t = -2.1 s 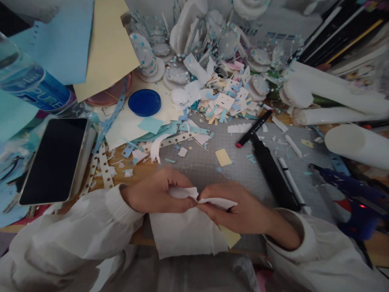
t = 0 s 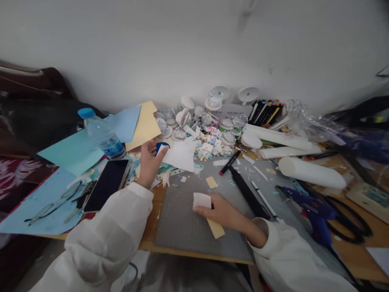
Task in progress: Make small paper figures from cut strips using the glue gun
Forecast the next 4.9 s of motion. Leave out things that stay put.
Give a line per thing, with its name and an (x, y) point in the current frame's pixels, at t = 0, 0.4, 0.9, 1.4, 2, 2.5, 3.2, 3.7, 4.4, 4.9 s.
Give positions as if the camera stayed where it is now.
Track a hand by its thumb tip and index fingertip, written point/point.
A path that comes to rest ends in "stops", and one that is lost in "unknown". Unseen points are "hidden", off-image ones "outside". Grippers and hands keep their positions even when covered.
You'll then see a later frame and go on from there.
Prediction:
small torn white paper piece: (202, 201) (203, 193) (196, 225) (197, 219) stops
yellow paper strip: (215, 227) (204, 222) (191, 256) (195, 240) (197, 222) (197, 219) (193, 211) (187, 204) (188, 208) (188, 209)
blue hot glue gun: (310, 208) (310, 208) (310, 208) (310, 208) (310, 208) (310, 208) (310, 208) (318, 207) (257, 211) (241, 216)
left hand: (167, 146)/(156, 141) (205, 227)/(204, 230) (185, 259)/(191, 260) (193, 243)/(197, 245) (185, 246)/(194, 229) (182, 240)/(189, 229) (195, 218)/(199, 205) (183, 202)/(190, 198) (183, 208)/(189, 200) (183, 208)/(190, 201)
right hand: (194, 210)/(204, 212) (191, 194)/(194, 200) (198, 227)/(208, 232) (201, 242)/(197, 240) (204, 220)/(203, 221) (204, 219)/(202, 220) unknown

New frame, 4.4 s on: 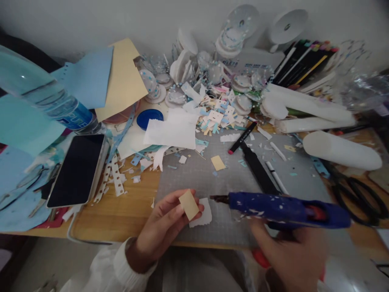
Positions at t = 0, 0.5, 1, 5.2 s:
yellow paper strip: (189, 204) (189, 209) (191, 215) (193, 213)
blue hot glue gun: (289, 213) (263, 216) (261, 218) (296, 223)
left hand: (183, 206)/(190, 192) (184, 209)/(192, 196) (186, 218)/(194, 202) (187, 218)/(194, 203)
right hand: (254, 208)/(262, 211) (241, 214)/(250, 210) (242, 212)/(248, 211) (258, 218)/(269, 216)

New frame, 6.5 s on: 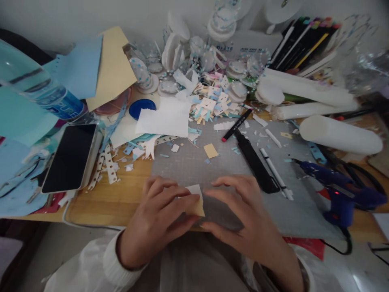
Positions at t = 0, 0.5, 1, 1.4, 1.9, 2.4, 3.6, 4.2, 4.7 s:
yellow paper strip: (196, 207) (195, 205) (194, 201) (189, 197) (189, 195) stops
left hand: (195, 212)/(199, 199) (194, 211)/(200, 196) (169, 206)/(174, 205) (164, 207)/(166, 212) (167, 209)/(170, 213) (167, 207)/(171, 209) (148, 193)/(161, 198) (179, 221)/(193, 210) (183, 233)/(201, 221)
right hand: (204, 218)/(206, 193) (205, 210)/(202, 200) (205, 206)/(203, 194) (200, 202)/(197, 191) (202, 199)/(196, 189) (202, 201)/(195, 188) (210, 218)/(195, 206) (196, 221)/(193, 216) (208, 220)/(202, 221)

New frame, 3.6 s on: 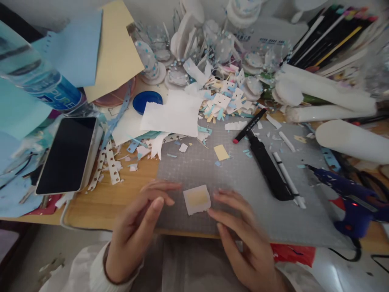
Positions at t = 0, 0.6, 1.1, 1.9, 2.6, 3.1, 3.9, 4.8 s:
small torn white paper piece: (197, 200) (197, 200) (197, 200) (197, 200) (210, 188) (205, 188) stops
yellow paper strip: (197, 198) (197, 198) (197, 198) (197, 198) (211, 187) (207, 188) stops
left hand: (159, 199)/(172, 205) (199, 238)/(219, 230) (203, 251)/(230, 245) (160, 220)/(170, 233) (168, 220)/(176, 237) (194, 223)/(195, 235) (178, 208)/(181, 214) (179, 215)/(179, 223)
right hand: (224, 227)/(209, 215) (219, 239)/(220, 236) (233, 239)/(230, 244) (227, 198)/(222, 195) (226, 189)/(224, 190) (223, 188)/(221, 188) (213, 191)/(216, 188) (211, 190)/(207, 179)

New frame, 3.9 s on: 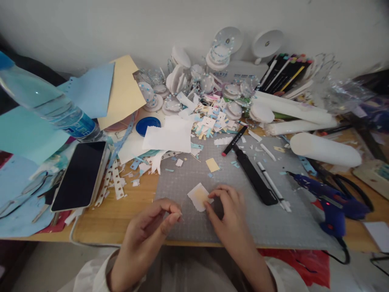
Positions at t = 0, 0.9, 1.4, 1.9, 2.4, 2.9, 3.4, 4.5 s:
left hand: (176, 214)/(178, 219) (176, 218)/(177, 226) (166, 213)/(162, 225) (192, 235)/(189, 235) outside (208, 256)/(226, 269) (215, 234)/(231, 233) (169, 201)/(177, 210)
right hand: (208, 201)/(210, 198) (206, 200)/(201, 190) (212, 197)/(205, 197) (207, 215)/(205, 213) (241, 290)/outside (220, 250)/(224, 251) (227, 227)/(227, 227) (224, 203)/(220, 204)

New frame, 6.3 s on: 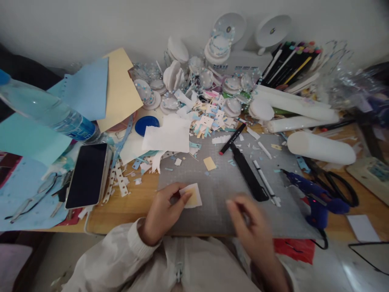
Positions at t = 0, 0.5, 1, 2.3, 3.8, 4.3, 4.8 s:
small torn white paper piece: (191, 195) (189, 187) (191, 191) (193, 195) (191, 192) (192, 191) (201, 182)
yellow paper strip: (191, 195) (190, 187) (192, 191) (194, 196) (193, 192) (192, 191) (202, 182)
blue hot glue gun: (315, 195) (318, 198) (345, 210) (218, 184) (321, 201) (322, 195) (322, 195)
left hand: (191, 192)/(191, 195) (189, 211)/(197, 196) (192, 216)/(196, 195) (190, 214)/(196, 200) (181, 207)/(194, 200) (187, 192)/(188, 186) (200, 180)/(198, 174)
right hand: (231, 204)/(232, 210) (294, 204)/(311, 212) (308, 213)/(317, 220) (228, 194)/(232, 190) (297, 199)/(313, 213) unknown

